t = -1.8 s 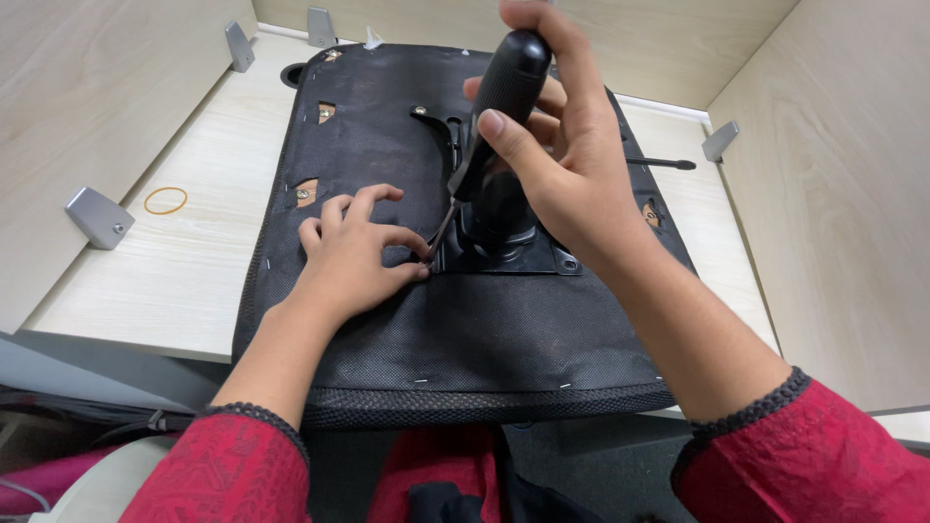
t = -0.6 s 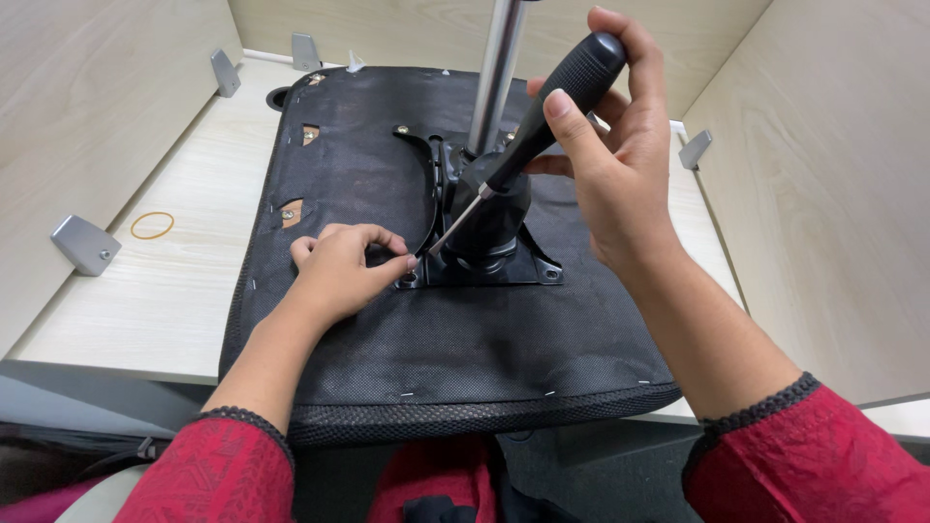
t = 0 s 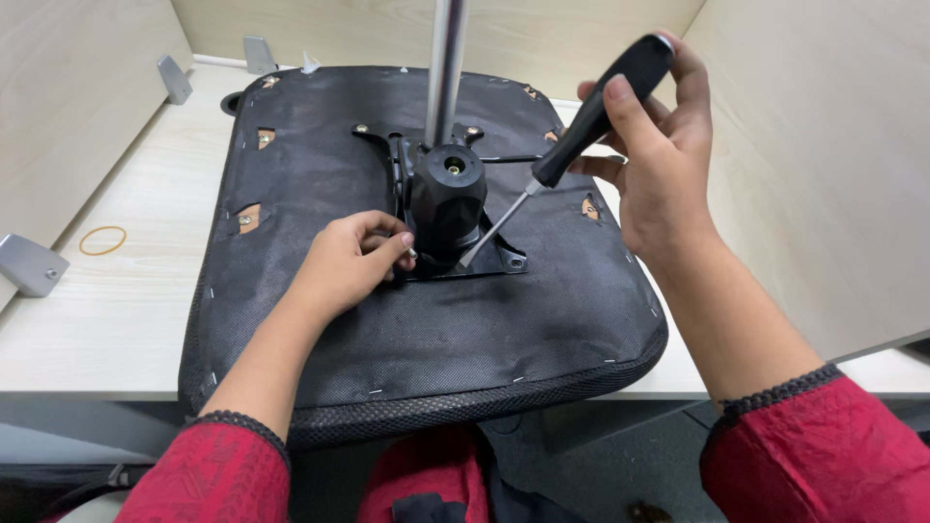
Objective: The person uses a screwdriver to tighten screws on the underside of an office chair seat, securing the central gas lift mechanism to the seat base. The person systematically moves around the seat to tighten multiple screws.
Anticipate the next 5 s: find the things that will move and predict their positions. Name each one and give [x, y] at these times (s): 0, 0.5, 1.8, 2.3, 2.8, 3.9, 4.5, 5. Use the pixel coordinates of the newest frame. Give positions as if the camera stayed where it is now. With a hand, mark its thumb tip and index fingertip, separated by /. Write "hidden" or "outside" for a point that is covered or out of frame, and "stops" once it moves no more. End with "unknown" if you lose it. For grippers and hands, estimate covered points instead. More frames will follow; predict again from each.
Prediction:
black-handled screwdriver: [568, 150] [682, 210] [715, 180] [701, 172] [658, 172] [482, 137] [419, 128] [385, 131]
black office chair with gas lift: [424, 237] [424, 237] [424, 237] [424, 237] [424, 237] [424, 237] [425, 244] [442, 248]
small metal screw: [411, 253] [486, 278] [630, 229] [677, 268] [677, 268] hidden hidden hidden
left hand: [407, 237]/[409, 239] [476, 262]/[475, 268] [630, 233]/[620, 219] [646, 228]/[640, 204] [607, 242]/[613, 225] [347, 231]/[349, 229] [270, 256]/[184, 226] [292, 269]/[199, 251]
right hand: [619, 83]/[655, 42] [767, 190]/[759, 205] [782, 175]/[774, 190] [764, 161]/[757, 174] [736, 168]/[722, 185] [561, 99]/[563, 113] [456, 107]/[477, 80] [395, 121]/[424, 82]

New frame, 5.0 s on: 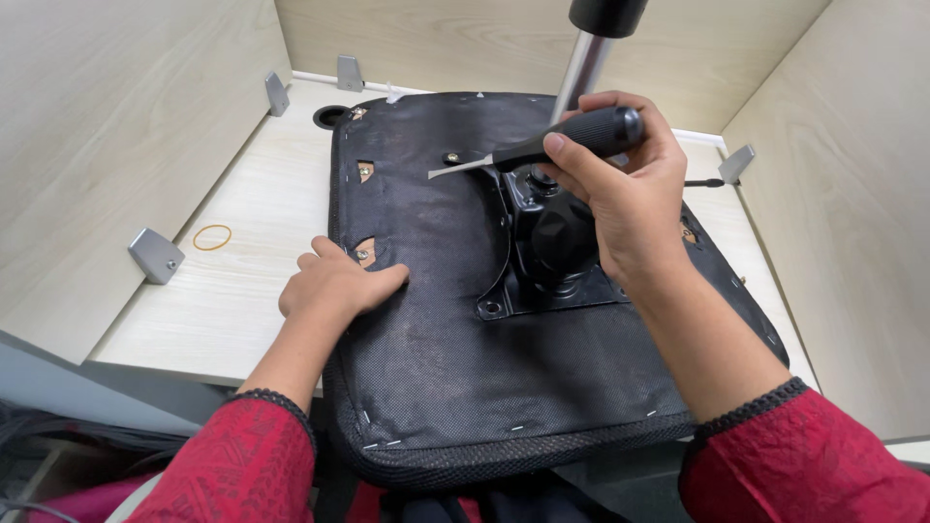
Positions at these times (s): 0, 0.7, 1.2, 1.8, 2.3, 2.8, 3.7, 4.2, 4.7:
black-handled screwdriver: [538, 150] [496, 127] [494, 116] [466, 117] [463, 118] [468, 115] [452, 104] [457, 109] [464, 99]
black office chair with gas lift: [535, 261] [527, 258] [512, 261] [492, 260] [482, 249] stops
left hand: [404, 275]/[318, 253] [396, 230]/[373, 200] [397, 216]/[404, 186] [400, 235]/[409, 201] [399, 240]/[408, 206] stops
right hand: [554, 140]/[581, 104] [504, 116]/[542, 84] [499, 106]/[552, 61] [473, 116]/[504, 65] [466, 120]/[494, 71] [475, 113]/[504, 65] [464, 107]/[467, 43] [473, 119]/[465, 60] [473, 83]/[492, 29]

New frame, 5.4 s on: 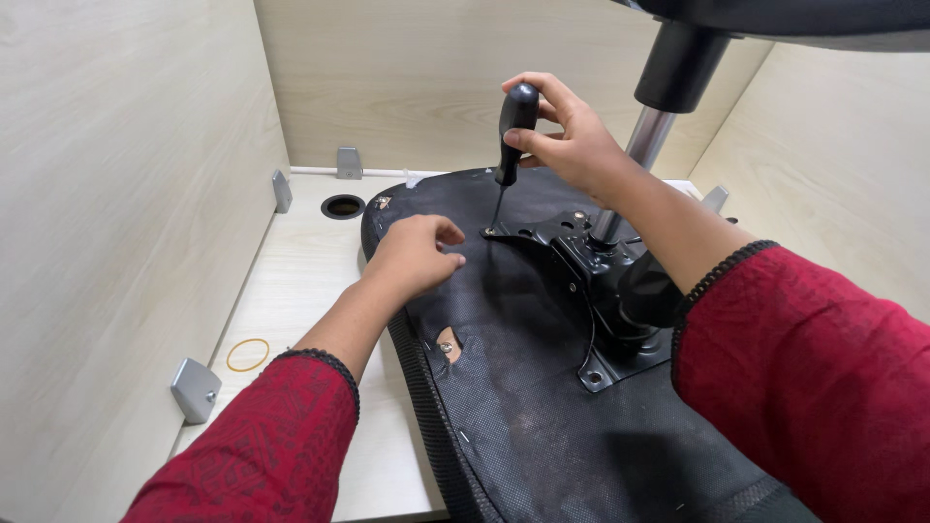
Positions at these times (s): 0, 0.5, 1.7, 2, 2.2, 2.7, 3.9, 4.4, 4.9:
left hand: [460, 260]/[459, 238] [486, 203]/[482, 182] [529, 158]/[514, 106] [517, 147]/[511, 118] [516, 152]/[511, 113] [529, 163]/[510, 120] [515, 153]/[512, 131] [509, 165]/[503, 138] [504, 167]/[503, 143]
right hand: [506, 140]/[505, 90] [510, 137]/[515, 92] [498, 128]/[529, 94] [513, 133]/[521, 87] [517, 128]/[506, 87] [506, 128]/[528, 94] [513, 136]/[528, 101] [509, 129]/[522, 102] [528, 116]/[539, 73]

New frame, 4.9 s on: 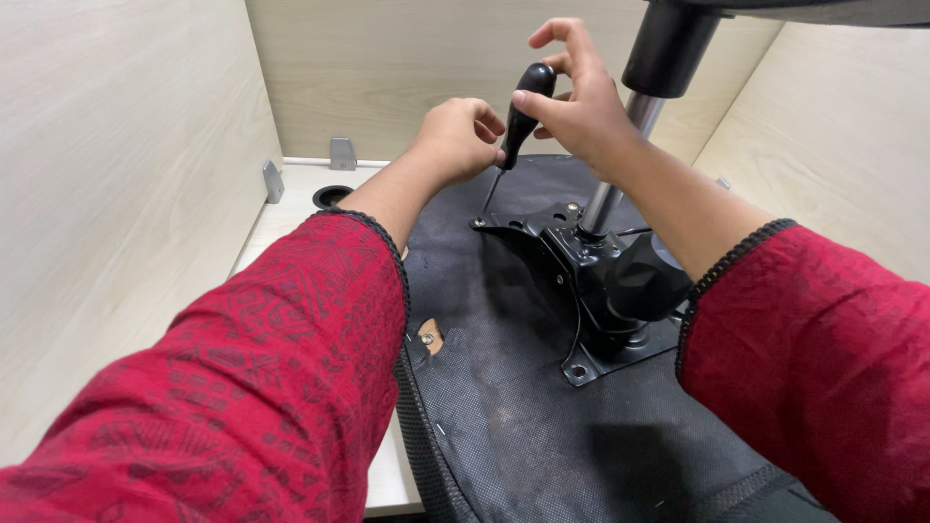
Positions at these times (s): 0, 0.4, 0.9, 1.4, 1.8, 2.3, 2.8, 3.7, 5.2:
left hand: [498, 161]/[497, 134] [496, 161]/[492, 135] [493, 161]/[488, 139] [495, 168]/[489, 140] [493, 157]/[483, 135] [495, 149]/[486, 121] [502, 130]/[502, 101] [510, 140]/[495, 122] [520, 158]/[517, 141]
right hand: [522, 103]/[533, 56] [513, 100]/[525, 68] [513, 97]/[527, 68] [502, 98]/[514, 68] [506, 89]/[515, 53] [510, 91]/[520, 49] [516, 90]/[540, 41] [508, 111]/[520, 73] [492, 124]/[511, 91]

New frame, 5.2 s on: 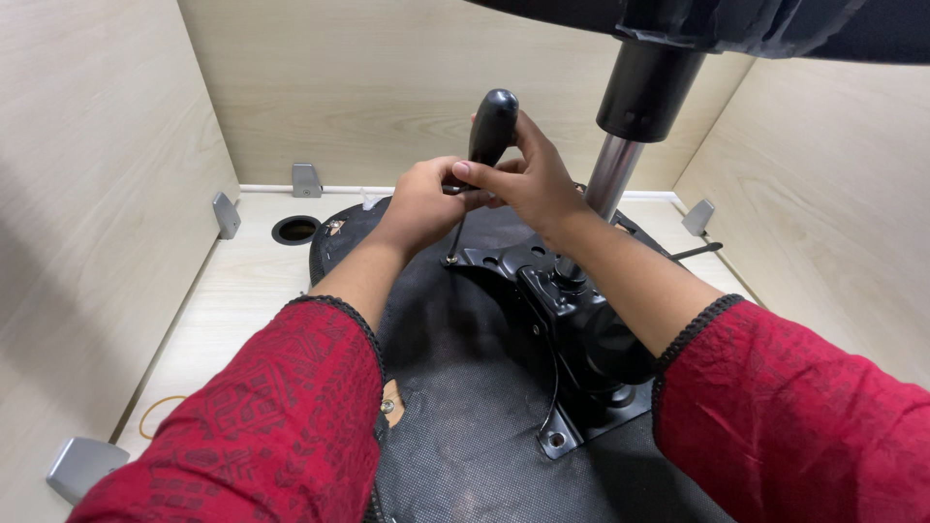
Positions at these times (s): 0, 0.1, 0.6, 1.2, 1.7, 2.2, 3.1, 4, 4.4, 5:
left hand: [488, 196]/[485, 177] [487, 202]/[482, 177] [471, 194]/[473, 176] [465, 192]/[474, 169] [471, 196]/[479, 164] [475, 177]/[475, 150] [482, 178]/[467, 130] [468, 188]/[473, 149] [480, 195]/[468, 167] [476, 191]/[467, 172]
right hand: [456, 166]/[477, 129] [460, 165]/[481, 121] [466, 156]/[474, 119] [474, 154]/[484, 117] [472, 153]/[484, 121] [460, 165]/[480, 129] [473, 153]/[491, 121] [477, 149]/[482, 126] [464, 162]/[473, 131] [465, 162]/[486, 119]

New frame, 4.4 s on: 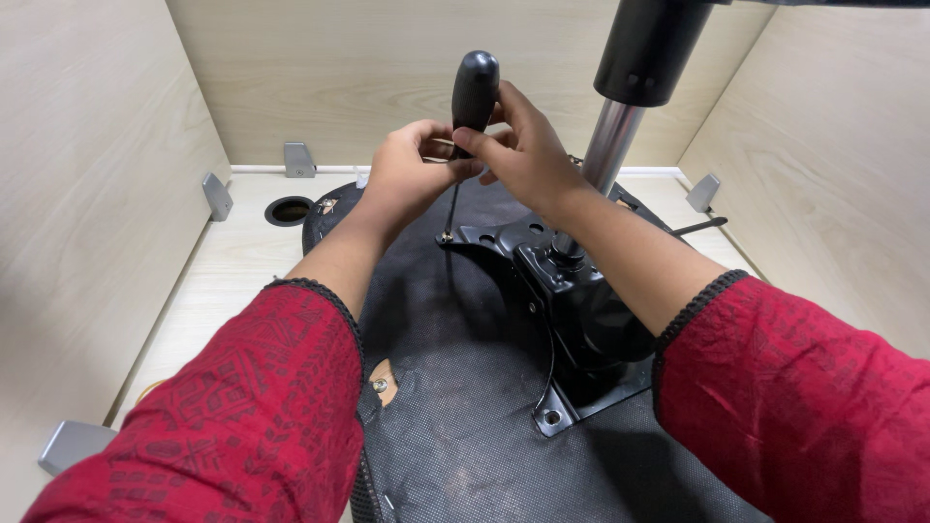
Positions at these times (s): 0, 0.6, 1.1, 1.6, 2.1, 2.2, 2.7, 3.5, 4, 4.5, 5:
left hand: [474, 169]/[461, 140] [470, 164]/[461, 145] [461, 159]/[465, 143] [463, 166]/[472, 136] [474, 173]/[466, 148] [478, 180]/[473, 138] [473, 180]/[464, 158] [477, 184]/[475, 164] [477, 168]/[463, 154] [465, 168]/[468, 151] [472, 171]/[476, 140]
right hand: [456, 134]/[466, 101] [458, 134]/[480, 88] [471, 133]/[488, 87] [469, 132]/[478, 100] [455, 150]/[477, 119] [457, 146]/[481, 114] [454, 149]/[463, 123] [455, 154]/[467, 125] [462, 147]/[474, 113] [468, 138]/[479, 104] [467, 144]/[488, 108]

